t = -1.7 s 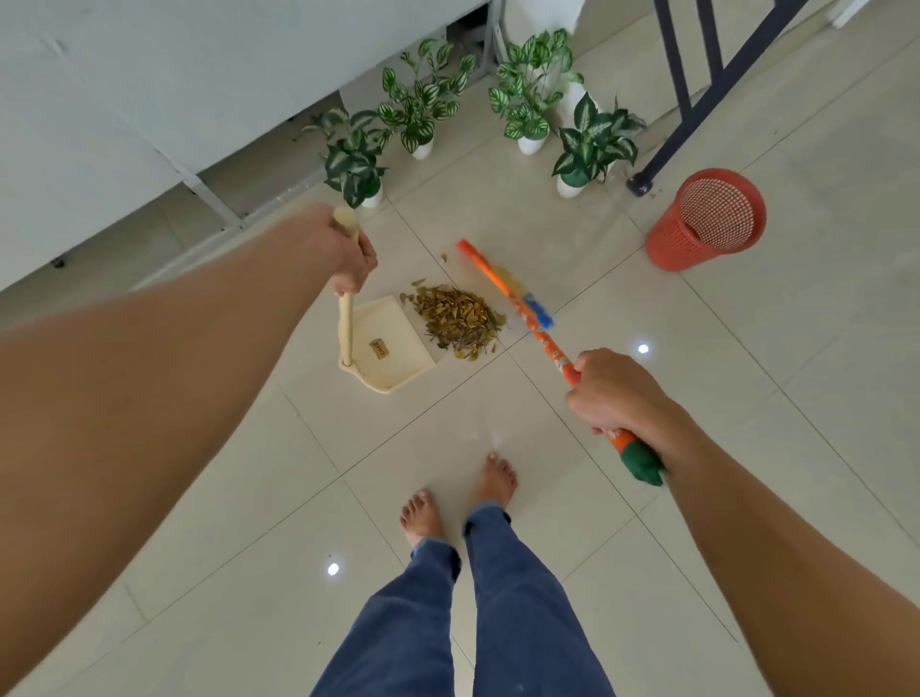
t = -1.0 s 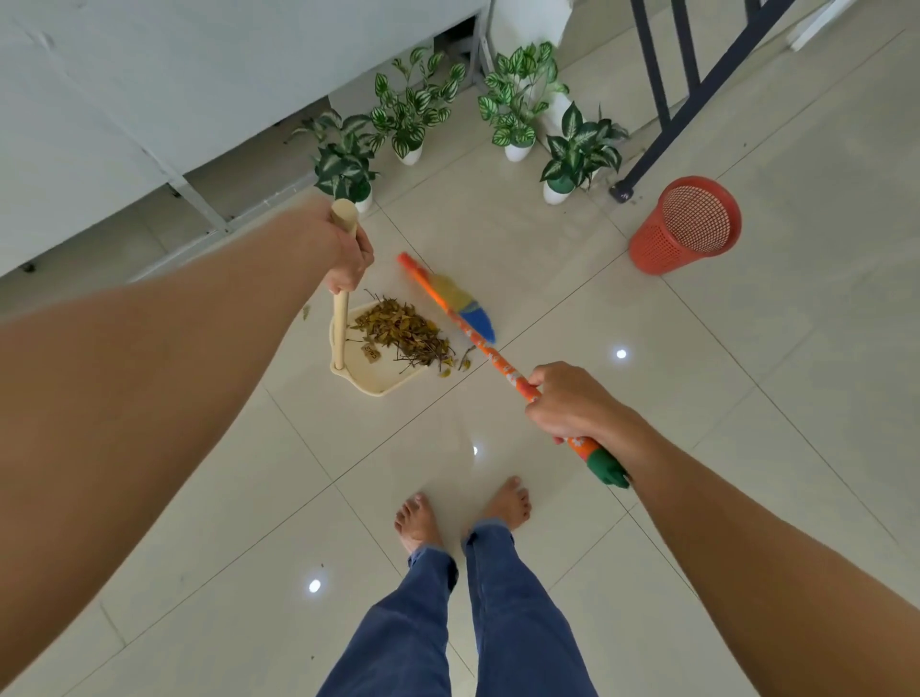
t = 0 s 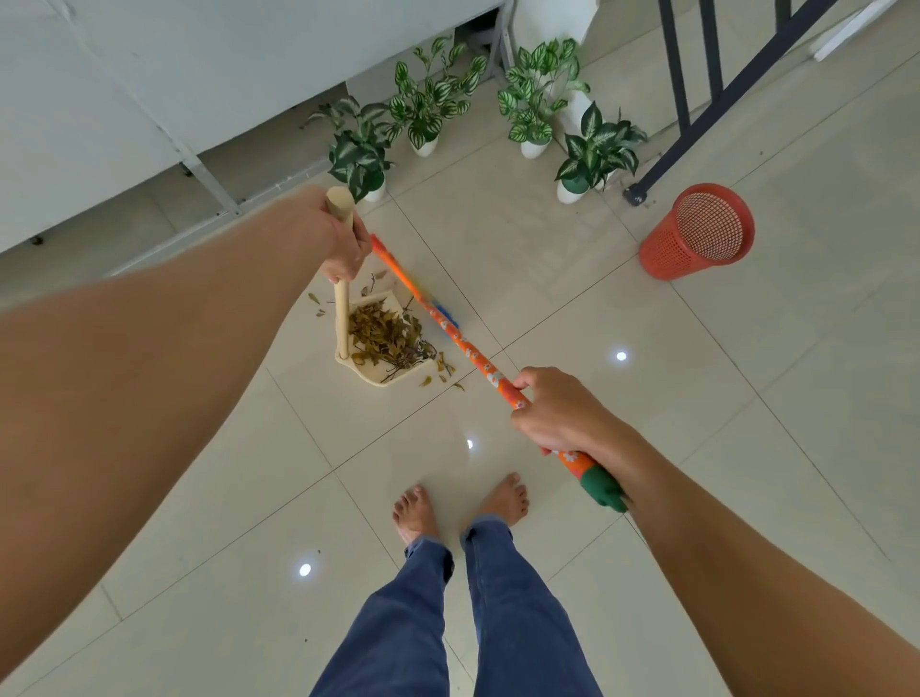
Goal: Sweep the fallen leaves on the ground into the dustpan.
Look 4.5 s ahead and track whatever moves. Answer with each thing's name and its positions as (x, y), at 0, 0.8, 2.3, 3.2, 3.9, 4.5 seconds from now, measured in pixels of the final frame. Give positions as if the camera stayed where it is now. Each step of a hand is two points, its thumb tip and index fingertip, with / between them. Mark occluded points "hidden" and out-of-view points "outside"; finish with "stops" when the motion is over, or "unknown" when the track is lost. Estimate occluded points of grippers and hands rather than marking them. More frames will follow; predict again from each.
orange broom with multicolored bristles: (466, 345) (505, 341) (531, 343) (394, 425) (403, 343) (447, 298)
cream long-handled dustpan: hidden hidden hidden (218, 558) (214, 487) (245, 431)
pile of dry leaves: (387, 336) hidden hidden (236, 509) (225, 460) (248, 413)
right hand: (524, 414)/(510, 394) (593, 406)/(575, 397) (618, 371)/(590, 358) (468, 454)/(471, 457) (443, 343)/(435, 350) (495, 296)/(487, 304)

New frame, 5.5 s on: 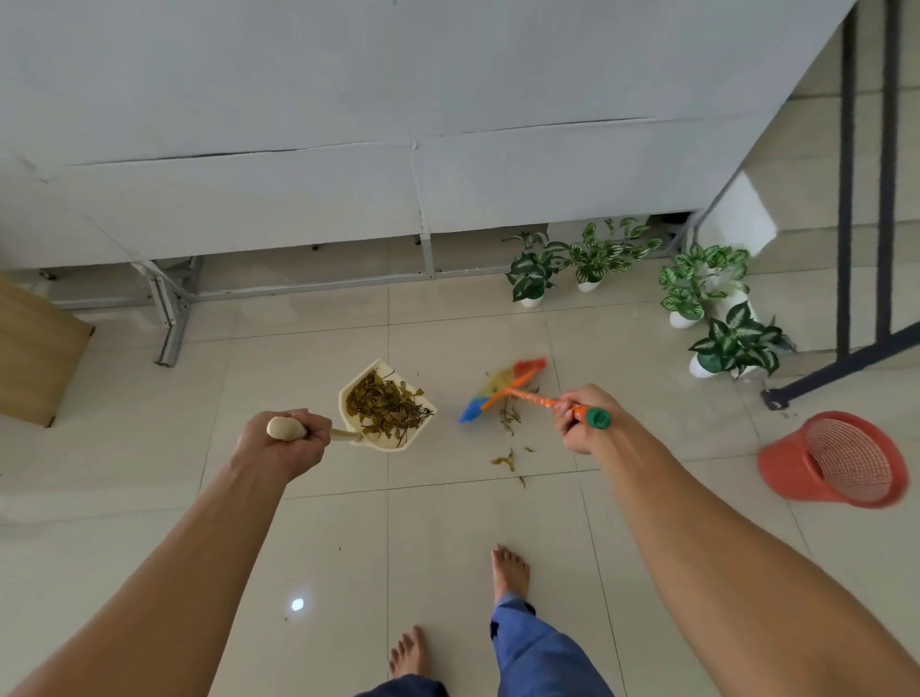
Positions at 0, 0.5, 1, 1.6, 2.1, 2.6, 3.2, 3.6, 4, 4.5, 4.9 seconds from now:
orange broom with multicolored bristles: (530, 398) (503, 515) (539, 491) (618, 479) (669, 456) (696, 453) (790, 470) (767, 480) (689, 468) (661, 446) (612, 449)
cream long-handled dustpan: (378, 410) (347, 447) (350, 471) (442, 452) (509, 442) (554, 438) (596, 444) (545, 436) hidden hidden hidden
pile of dry leaves: (384, 405) (354, 444) (357, 467) (450, 448) (516, 441) (561, 437) (605, 446) (552, 436) hidden hidden hidden
left hand: (308, 422)/(294, 413) (277, 451)/(265, 441) (260, 477)/(245, 467) (364, 455)/(353, 446) (433, 436)/(426, 427) (487, 422)/(483, 412) (535, 417)/(533, 405) (494, 459)/(502, 460) unknown
right hand: (559, 406)/(550, 405) (557, 553)/(556, 553) (590, 534)/(591, 529) (646, 513)/(643, 513) (689, 472)/(682, 465) (717, 472)/(713, 469) (848, 547)/(832, 542) (801, 535)/(805, 545) (729, 527)/(724, 529) (714, 510)/(698, 495) (678, 512)/(651, 482)

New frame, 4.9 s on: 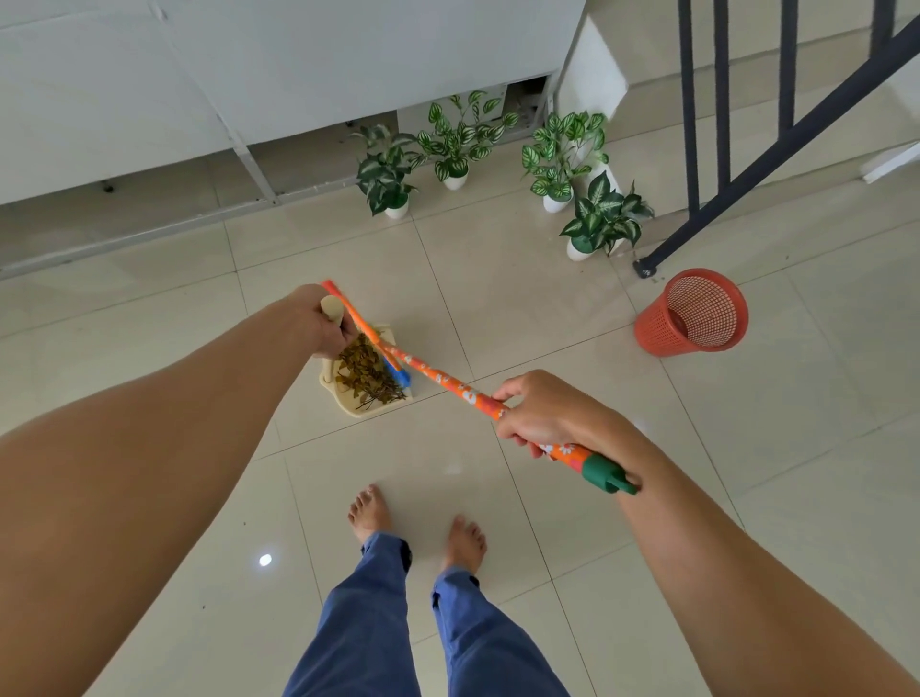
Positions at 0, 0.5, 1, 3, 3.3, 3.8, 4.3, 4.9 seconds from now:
orange broom with multicolored bristles: (438, 377) (429, 394) (463, 380) (366, 382) (445, 360) (443, 393) (385, 395) (358, 428)
right hand: (510, 430)/(487, 401) (496, 448)/(480, 428) (517, 435)/(504, 421) (408, 391)/(396, 390) (492, 389)/(490, 393) (479, 429)/(477, 440) (449, 446)/(438, 430) (427, 476)/(416, 456)

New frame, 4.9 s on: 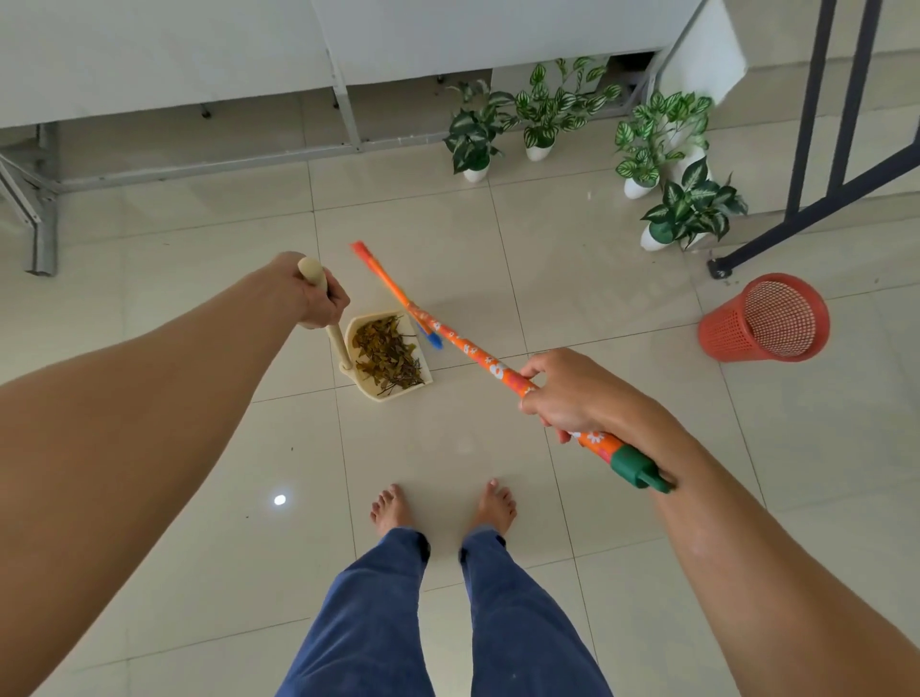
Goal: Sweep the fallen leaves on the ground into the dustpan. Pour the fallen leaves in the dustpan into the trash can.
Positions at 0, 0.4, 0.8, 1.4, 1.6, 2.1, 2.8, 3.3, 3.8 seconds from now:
orange broom with multicolored bristles: (469, 348) (490, 363) (561, 403) outside outside outside outside outside outside
cream long-handled dustpan: hidden hidden hidden (821, 473) outside outside outside outside outside
pile of dry leaves: hidden hidden hidden (650, 307) (727, 317) (839, 319) (847, 281) (839, 305) (823, 329)
right hand: (532, 402)/(518, 385) (530, 425)/(524, 413) (588, 482)/(580, 471) outside outside outside outside outside outside

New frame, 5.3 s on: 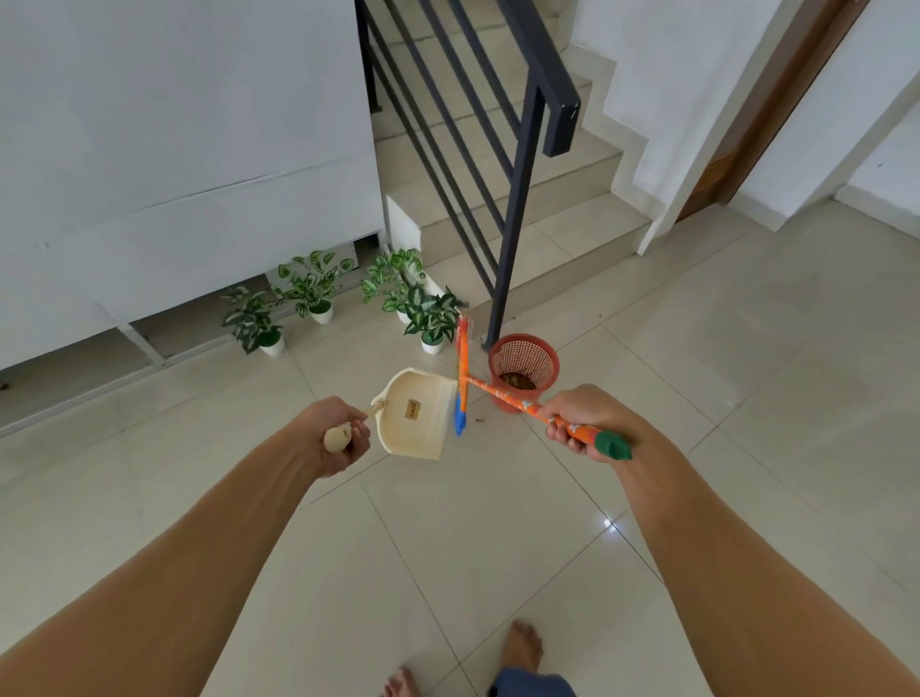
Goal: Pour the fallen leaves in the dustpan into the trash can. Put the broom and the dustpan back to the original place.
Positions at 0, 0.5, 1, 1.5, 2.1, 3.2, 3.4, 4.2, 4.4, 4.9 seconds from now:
orange broom with multicolored bristles: (506, 397) (501, 389) (505, 389) (491, 403) (475, 427) (656, 326) (663, 324) (315, 421) (170, 469) outside
cream long-handled dustpan: (411, 412) (424, 441) hidden hidden hidden (561, 317) (566, 312) (252, 457) (91, 519) outside
left hand: (360, 425)/(364, 424) (394, 440)/(389, 431) unknown
right hand: (547, 420)/(542, 417) (532, 405)/(537, 411) (534, 403)/(540, 409) (520, 419)/(519, 421) (512, 460)/(509, 461) (675, 356)/(670, 356) (684, 349)/(679, 347) (344, 416)/(332, 411) (200, 460)/(186, 462) outside

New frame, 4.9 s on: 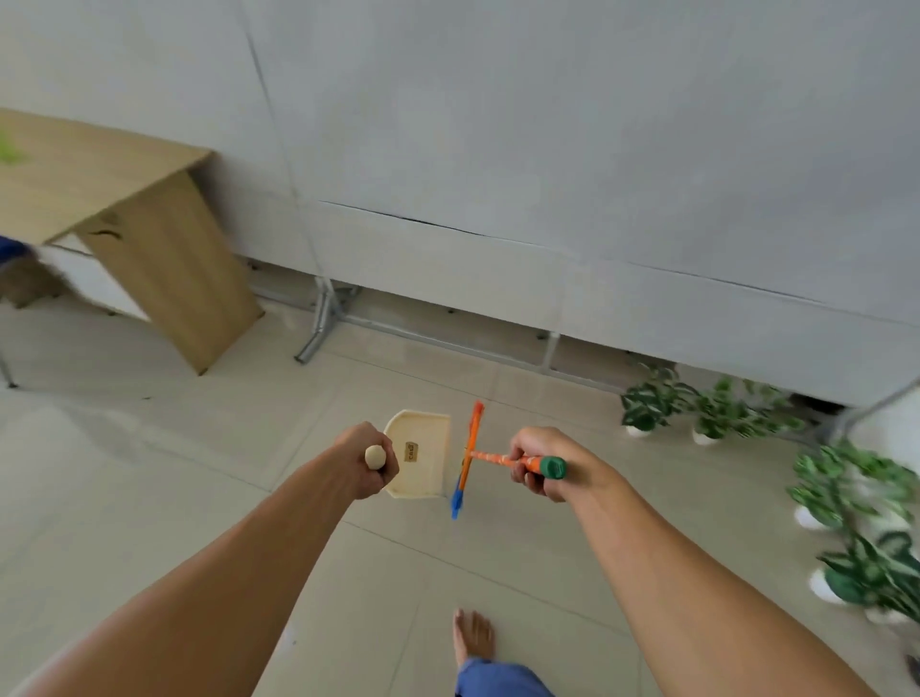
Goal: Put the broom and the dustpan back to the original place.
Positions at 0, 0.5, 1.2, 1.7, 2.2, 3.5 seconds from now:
orange broom with multicolored bristles: (493, 458) (385, 316) (342, 211) (325, 194) (315, 181) (316, 190)
cream long-handled dustpan: (411, 453) (323, 318) (311, 228) (306, 220) hidden (304, 210)
left hand: (389, 453)/(384, 447) (309, 314)/(303, 309) (302, 220)/(302, 215) (305, 196)/(308, 198) unknown
right hand: (522, 463)/(508, 464) (404, 309)/(399, 319) (347, 199)/(338, 201) (321, 178)/(322, 185) (317, 168)/(317, 173) (321, 165)/(325, 175)

